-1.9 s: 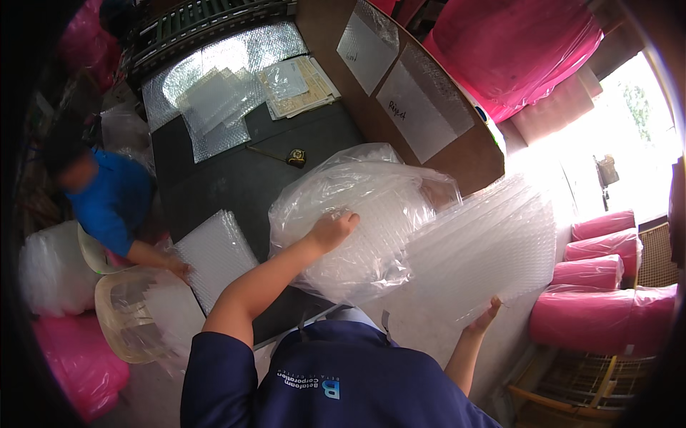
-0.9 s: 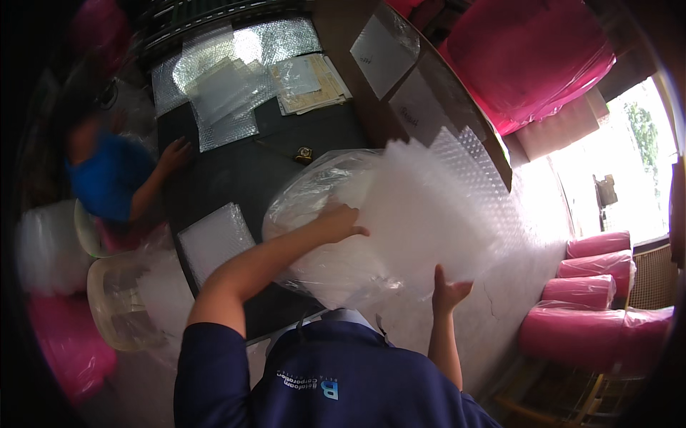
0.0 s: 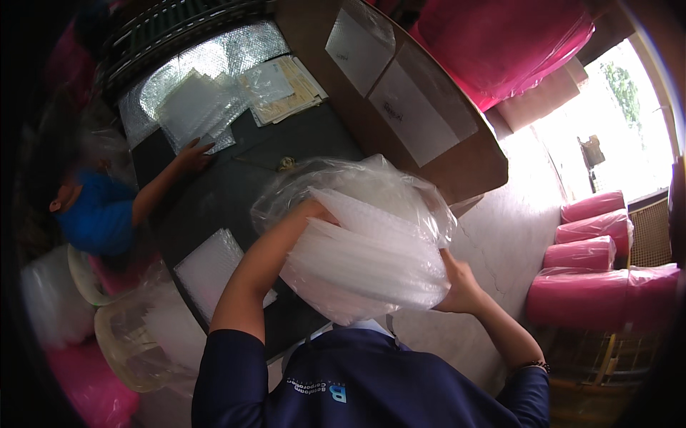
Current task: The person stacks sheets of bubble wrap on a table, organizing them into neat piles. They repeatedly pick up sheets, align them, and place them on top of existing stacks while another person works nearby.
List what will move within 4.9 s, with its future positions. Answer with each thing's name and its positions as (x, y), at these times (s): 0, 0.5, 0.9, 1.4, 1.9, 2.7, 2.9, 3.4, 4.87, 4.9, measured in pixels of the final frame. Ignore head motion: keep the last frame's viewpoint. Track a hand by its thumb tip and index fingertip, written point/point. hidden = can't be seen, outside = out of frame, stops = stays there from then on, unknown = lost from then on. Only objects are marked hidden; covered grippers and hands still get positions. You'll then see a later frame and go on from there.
clear plastic bag of bubble wrap sheets: (354, 209) (325, 233) (330, 241) (351, 244) stops
thick stack of bubble wrap sheets: (367, 257) (399, 237) (398, 231) (392, 213) (360, 212) (361, 248) (362, 251) (358, 262) stops
left hand: (361, 226)/(362, 217) (344, 265)/(345, 251) (350, 234)/(327, 200) (352, 240)/(344, 235) (373, 246)/(367, 239) (384, 297)/(388, 282) (374, 276)/(401, 234) (357, 307)/(360, 297) (383, 278)/(367, 266) (383, 280)/(367, 270)
right hand: (422, 297)/(427, 252) (451, 252)/(451, 224) (454, 251)/(445, 202) (427, 202)/(422, 174) (398, 196)/(383, 169) (404, 263)/(386, 231) (396, 284)/(385, 242) (378, 262)/(374, 242) (379, 254)/(364, 220) (378, 256)/(363, 223)

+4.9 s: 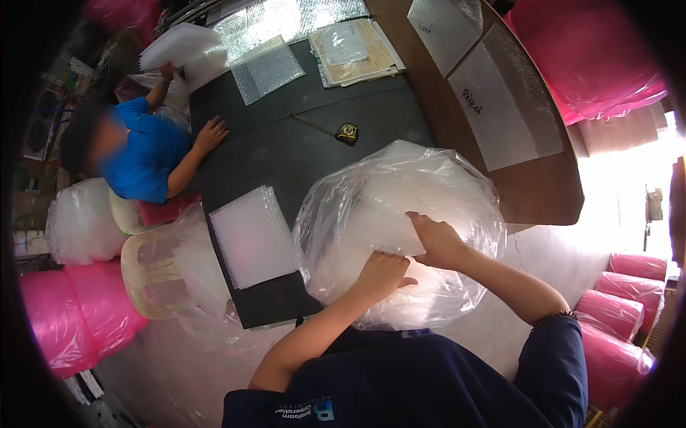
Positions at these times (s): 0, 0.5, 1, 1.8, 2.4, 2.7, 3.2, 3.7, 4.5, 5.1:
clear plastic bag of bubble wrap sheets: (399, 232) (403, 231) (416, 232) (417, 232) (423, 236) (418, 245) (408, 238) (404, 237) (441, 270) (428, 265)
left hand: (415, 282)/(403, 266) (411, 278)/(413, 258) (398, 235)/(413, 208) (372, 223)/(376, 221) (414, 221)/(418, 211) (409, 243)/(413, 227) (386, 212)/(388, 202) (357, 229)/(335, 209) (471, 284)/(485, 260) (494, 279)/(508, 242)
right hand: (418, 256)/(412, 215) (419, 248)/(413, 212) (447, 259)/(438, 242) (455, 278)/(454, 269) (459, 255)/(457, 245) (439, 256)/(450, 246) (420, 241)/(436, 237) (404, 250)/(428, 221) (434, 296)/(449, 278) (439, 292)/(448, 280)

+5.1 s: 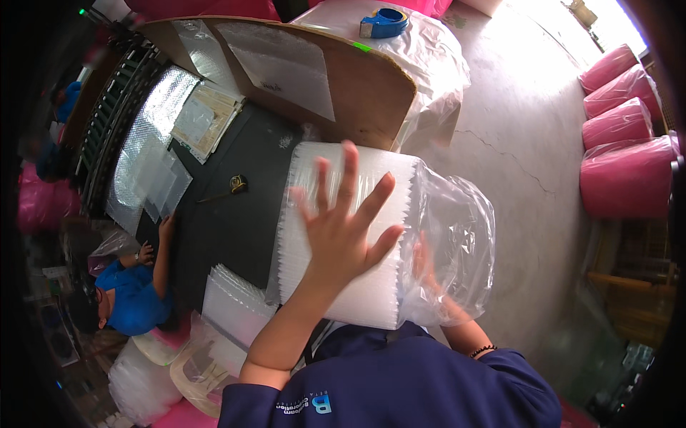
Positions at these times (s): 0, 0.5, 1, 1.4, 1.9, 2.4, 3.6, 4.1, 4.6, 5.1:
clear plastic bag of bubble wrap sheets: (370, 235) (361, 232) (355, 231) (361, 223) (343, 221) (331, 216) (316, 226) (297, 228) (294, 226) (277, 225)
left hand: (389, 218)/(375, 173) (324, 202)/(297, 172) (289, 199)/(296, 203) (250, 181)/(264, 176) (423, 183)/(422, 155) (437, 205)/(429, 196) (317, 232)/(303, 205) (340, 163)/(326, 139) (325, 199)/(314, 178) (343, 305)/(319, 292)
right hand: (398, 251)/(402, 234) (410, 244)/(411, 233) (398, 222)/(377, 220) (435, 211)/(424, 204) (381, 220)/(388, 198) (389, 251)/(393, 217) (408, 225)/(413, 209) (333, 216)/(333, 203) (376, 213)/(375, 204) (342, 178)/(343, 179)

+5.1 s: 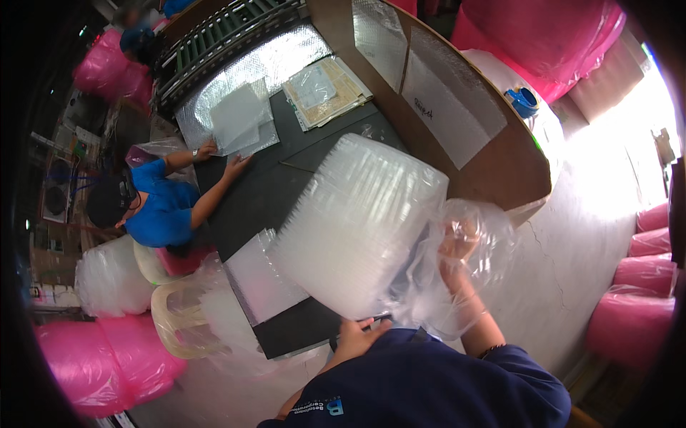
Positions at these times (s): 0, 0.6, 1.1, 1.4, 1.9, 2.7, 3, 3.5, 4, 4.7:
clear plastic bag of bubble wrap sheets: (370, 230) (390, 198) (384, 208) (389, 217) (364, 223) (364, 231) (369, 232) (354, 232) (390, 201) (387, 202)
left hand: (385, 325)/(364, 303) (364, 268)/(369, 250) (385, 326)/(387, 314) (376, 289)/(363, 286) (369, 283)/(371, 283) (406, 266)/(414, 269) (402, 284)/(410, 284) (435, 289)/(428, 276) (399, 258)/(381, 240) (388, 232)/(376, 227)
right hand: (452, 223)/(452, 224) (414, 201)/(416, 170) (364, 250)/(359, 224) (391, 265)/(380, 253) (391, 256)/(381, 247) (406, 254)/(388, 248) (402, 250)/(382, 247) (387, 250)/(385, 242) (393, 185)/(391, 175) (392, 165)/(395, 160)

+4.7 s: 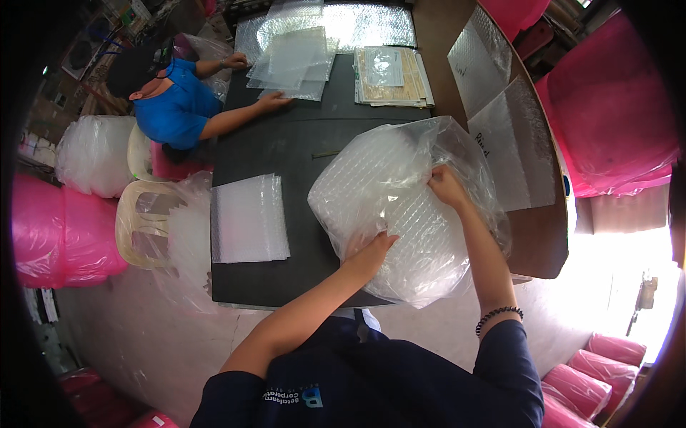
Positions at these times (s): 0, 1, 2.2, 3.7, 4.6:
clear plastic bag of bubble wrap sheets: (402, 209) (409, 211) (413, 246) (291, 233) (291, 233)
thin stack of bubble wrap sheets: (250, 218) (250, 218) (250, 218) (257, 234) (258, 242)
left hand: (395, 237)/(384, 226) (428, 267)/(408, 254) (360, 218)/(353, 201) (231, 279)/(233, 277) (234, 272)/(218, 256)
right hand: (425, 178)/(429, 174) (456, 177)/(460, 167) (471, 289)/(468, 299) (310, 249)/(322, 242) (309, 239)/(319, 232)

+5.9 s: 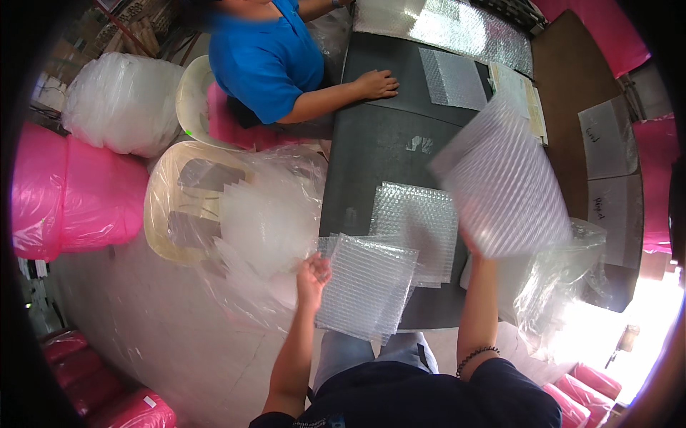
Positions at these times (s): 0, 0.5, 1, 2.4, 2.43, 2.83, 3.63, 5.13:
thin stack of bubble wrap sheets: (386, 262) (384, 255) (389, 267) (421, 302) (420, 299) (422, 277) (380, 285) (426, 277)
loose bunch of bubble wrap sheets: (266, 223) (266, 223) (266, 223) (266, 223) (266, 223) (266, 223) (306, 266) (315, 269)
left hand: (316, 261)/(326, 253) (350, 299)/(342, 297) (324, 315)/(320, 315) (372, 311)/(381, 283) (371, 307)/(380, 279) (268, 229)/(289, 235) (300, 316)/(277, 285) (280, 275)/(266, 260)
right hand: (457, 214)/(455, 206) (444, 241)/(458, 230) (376, 256)/(368, 249) (462, 284)/(479, 258) (464, 280)/(484, 254) (451, 294)/(459, 273) (363, 275)/(407, 202) (447, 284)/(461, 278)

